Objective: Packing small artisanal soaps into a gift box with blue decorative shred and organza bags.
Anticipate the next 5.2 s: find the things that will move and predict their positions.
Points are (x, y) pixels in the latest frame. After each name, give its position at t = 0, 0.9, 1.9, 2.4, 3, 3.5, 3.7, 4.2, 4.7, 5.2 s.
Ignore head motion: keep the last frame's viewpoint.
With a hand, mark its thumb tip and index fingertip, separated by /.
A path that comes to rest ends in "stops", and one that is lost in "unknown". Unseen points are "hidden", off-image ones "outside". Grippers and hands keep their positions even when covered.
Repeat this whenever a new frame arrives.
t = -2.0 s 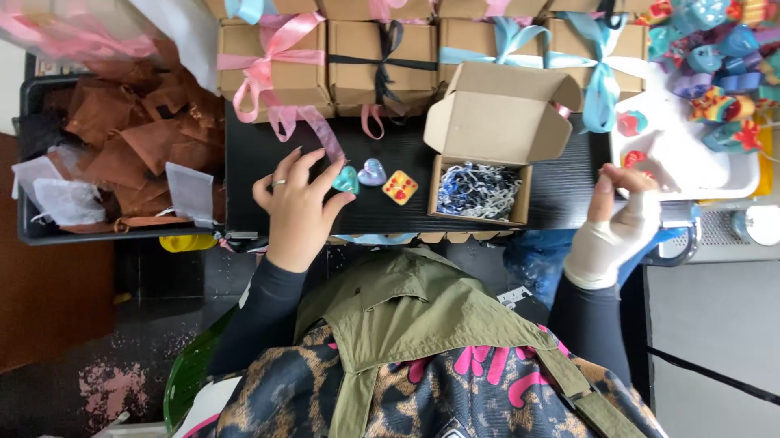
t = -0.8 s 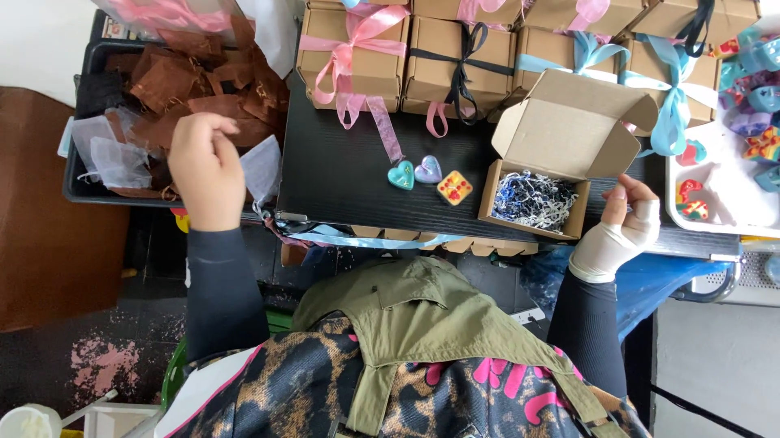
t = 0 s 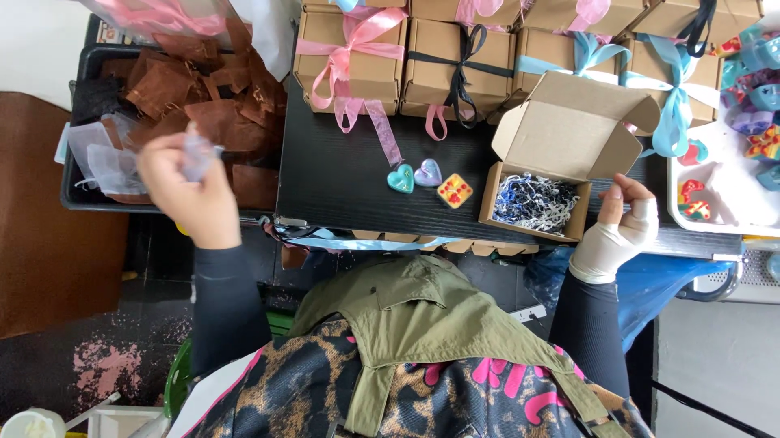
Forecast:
black organza bag: (95, 99) (95, 99) (108, 80) (209, 95) (237, 69) (413, 247) (459, 288) (478, 291) (450, 236) (377, 196)
white organza bag: (197, 155) (112, 144) (130, 123) (194, 121) (211, 119) (372, 224) (426, 253) (457, 254) (426, 280) (378, 216)
white organza bag: (115, 169) (129, 149) (140, 131) (202, 140) (231, 141) (360, 243) (407, 270) (431, 273) (403, 289) hidden
white organza bag: (89, 144) (88, 131) (95, 143) (114, 121) (163, 88) (266, 135) (308, 154) (413, 202) (416, 209) (413, 243)
left hand: (209, 144)/(196, 157) (114, 132)/(103, 146) (123, 84)/(110, 77) (216, 105)/(202, 89) (243, 93)/(213, 100) (381, 208)/(383, 199) (445, 248)/(445, 241) (476, 237)/(482, 229) (466, 279)/(475, 228) (383, 209)/(380, 183)
right hand: (616, 188)/(618, 179) (613, 186)/(616, 179) (604, 185)/(607, 178) (604, 184)/(606, 177) (620, 193)/(621, 186) (589, 213)/(592, 206) (498, 258)/(504, 211) (509, 278)/(545, 271) (459, 268)/(485, 244) (412, 196)/(438, 157)

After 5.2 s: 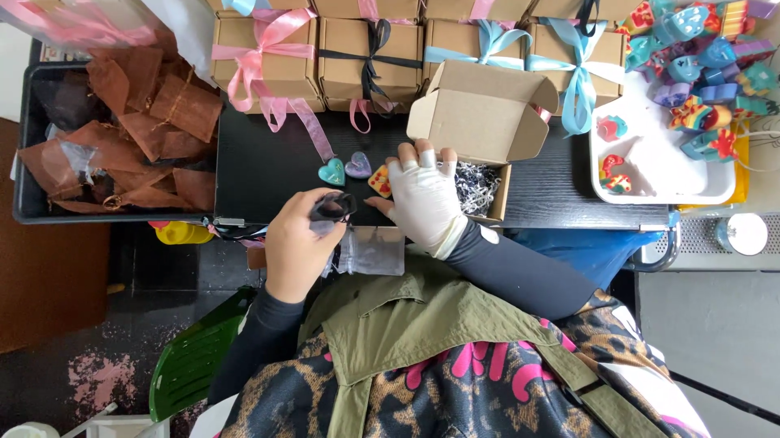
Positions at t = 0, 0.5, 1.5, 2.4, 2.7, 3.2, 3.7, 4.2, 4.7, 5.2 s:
square yellow soap with red hearts: (383, 181) (385, 171) (390, 177) (388, 179) (388, 177) (418, 177) (434, 227) (425, 215) (453, 241) (456, 254)
black organza bag: (334, 207) (339, 197) (323, 233) (144, 112) (184, 134) (350, 199) (423, 224) (422, 217) (453, 238) (460, 248)
white organza bag: (324, 231) (328, 219) (298, 288) (183, 177) (222, 189) (313, 214) (403, 238) (408, 237) (411, 260) (413, 259)
white organza bag: hidden hidden (294, 294) (186, 183) (232, 205) hidden hidden hidden (404, 283) (410, 276)
white organza bag: (373, 251) (373, 251) (371, 185) (154, 107) (172, 92) stops
left hand: (342, 219)/(335, 194) (349, 209)/(337, 182) (320, 220)/(346, 191) (162, 121)/(149, 134) (206, 135)/(175, 116) (357, 206)/(341, 179) (411, 239)/(416, 200) (450, 250)/(422, 198) (452, 273)/(452, 215) (455, 235)/(445, 239)
right hand: (373, 202)/(394, 162) (370, 211)/(377, 171) (385, 191)/(400, 188) (405, 200)/(412, 186) (390, 196)/(391, 149) (411, 200)/(423, 155) (431, 263)/(431, 204) (424, 253)/(446, 228) (472, 259)/(494, 238) (492, 255)/(495, 235)

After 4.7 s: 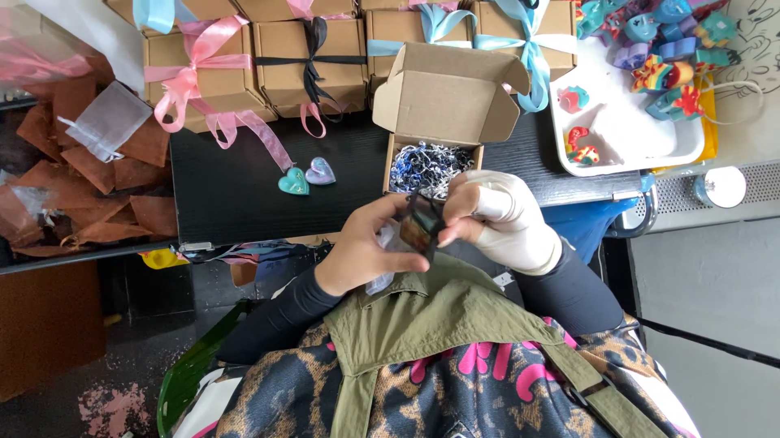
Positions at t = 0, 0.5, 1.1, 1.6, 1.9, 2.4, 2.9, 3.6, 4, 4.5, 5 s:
square yellow soap with red hearts: (418, 231) (427, 243) (422, 240) (449, 233) (454, 217) (459, 194) (470, 175) (462, 178) stops
teal heart soap: (292, 183) (292, 183) (292, 183) (292, 183) (292, 183) (292, 183) (292, 183) (292, 183) (291, 176) (303, 185) (428, 217)
black organza bag: (420, 227) (438, 236) (433, 233) (456, 224) (462, 210) (465, 189) (474, 169) (462, 172) stops
white organza bag: (383, 255) (386, 254) (386, 256) (398, 261) (408, 261) (410, 251) (400, 230) (385, 235) (297, 224) (298, 234) (378, 244)
white organza bag: (379, 280) (386, 271) (385, 268) (395, 273) (403, 274) (407, 265) (394, 241) (384, 244) (302, 243) (303, 252) (383, 259)
left hand: (426, 263)/(420, 203) (424, 223)/(418, 228) (410, 202)/(426, 204) (406, 191)/(429, 205) (448, 238)/(454, 221) (446, 229)/(425, 163) (401, 204)/(421, 192) (398, 206)/(414, 184) (319, 201)/(278, 161) (320, 202)/(294, 164) (394, 229)/(400, 184)
right hand: (439, 247)/(458, 223) (461, 240)/(463, 218) (448, 242)/(476, 219) (505, 233)/(520, 219) (505, 188)/(522, 177) (462, 199)/(468, 174) (461, 173)/(461, 152) (455, 172)/(465, 148) (451, 206)/(457, 182) (449, 198)/(451, 195) (442, 243)/(420, 176)

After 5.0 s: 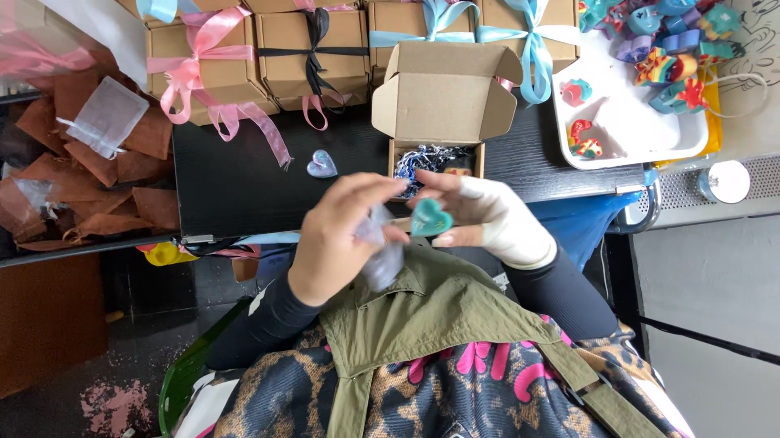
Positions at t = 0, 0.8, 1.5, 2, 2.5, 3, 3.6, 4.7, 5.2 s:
teal heart soap: (429, 219) (419, 251) (440, 249) (432, 265) (490, 229) (427, 228) (412, 224) (422, 254) (425, 221)
white organza bag: (378, 246) (336, 203) (369, 238) hidden hidden hidden hidden hidden hidden
white organza bag: (383, 262) (378, 181) (415, 217) (422, 221) (413, 222) (413, 230) (417, 214) (424, 248) (428, 215)
left hand: (394, 231)/(400, 186) (368, 175)/(353, 177) (410, 262)/(390, 169) (415, 248)/(422, 200) (415, 242)/(413, 200) (431, 252)/(426, 210) (434, 255)/(420, 207) (386, 185)/(412, 204) (429, 236)/(423, 226)
right hand: (442, 245)/(421, 177) (430, 279)/(411, 233) (448, 278)/(427, 230) (442, 292)/(416, 249) (495, 262)/(494, 207) (436, 260)/(440, 225) (432, 238)/(445, 223) (479, 278)/(506, 266) (517, 199)/(524, 183)

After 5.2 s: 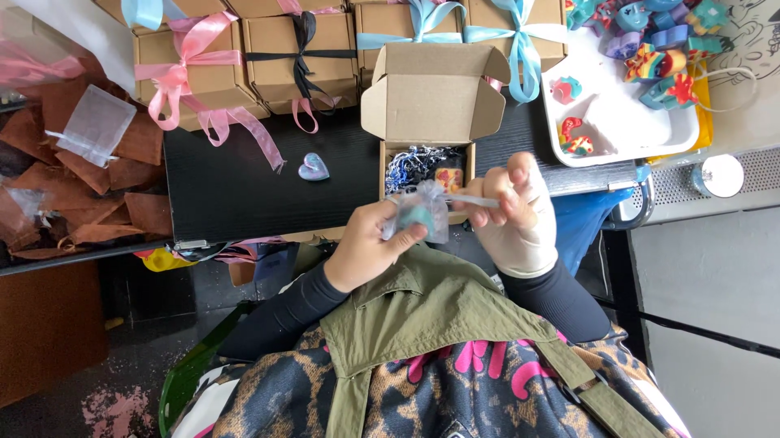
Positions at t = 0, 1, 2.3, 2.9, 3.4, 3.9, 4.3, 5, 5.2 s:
teal heart soap: (417, 220) (411, 182) (401, 182) stops
lavender heart soap: (313, 168) (313, 168) (313, 168) (346, 180) (444, 229) (449, 237) (422, 207) (415, 199) (412, 194)
white organza bag: hidden (386, 220) (312, 194) (329, 194) (405, 235) (366, 181) (373, 176) (387, 179) (388, 180)
white organza bag: (419, 214) (413, 170) (402, 173) stops
left hand: (423, 235)/(417, 225) (391, 210)/(395, 200) (342, 191)/(302, 151) (367, 195)/(339, 157) (442, 259)/(444, 194) (348, 168)/(383, 141) (326, 167)/(380, 132) (340, 171)/(397, 139) (353, 172)/(402, 137)
right hand: (508, 196)/(515, 180) (414, 175)/(422, 142) (409, 196)/(410, 167) (450, 194)/(462, 144) (452, 249)/(429, 177) (453, 269)/(441, 226) (409, 243)/(437, 193) (397, 239)/(434, 189) (404, 213)/(441, 199)

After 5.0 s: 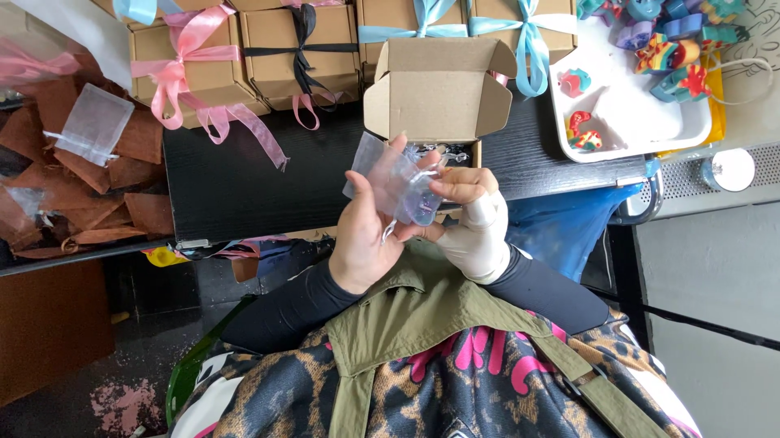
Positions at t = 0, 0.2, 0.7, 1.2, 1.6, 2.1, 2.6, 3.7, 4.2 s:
lavender heart soap: (419, 202) (416, 197) (403, 187) (401, 188) (432, 223) (400, 245) (398, 244) hidden (433, 175)
white organza bag: (390, 179) (391, 180) (381, 181) (384, 192) (437, 218) (404, 239) (401, 236) (432, 206) (435, 177)
left hand: (342, 171)/(400, 137) (355, 173)/(405, 136) (359, 178)/(402, 138) (381, 195)/(405, 144) (373, 189)/(421, 179) (406, 204)/(435, 202) (396, 198)/(429, 204) (432, 176)/(442, 153) (440, 195)/(439, 151)
right hand: (400, 239)/(438, 190) (407, 213)/(445, 199) (395, 230)/(432, 169) (416, 205)/(432, 196) (462, 202)/(470, 202) (424, 233)/(430, 228) (427, 238)/(421, 230) (427, 225)/(424, 202) (450, 180)/(456, 165)

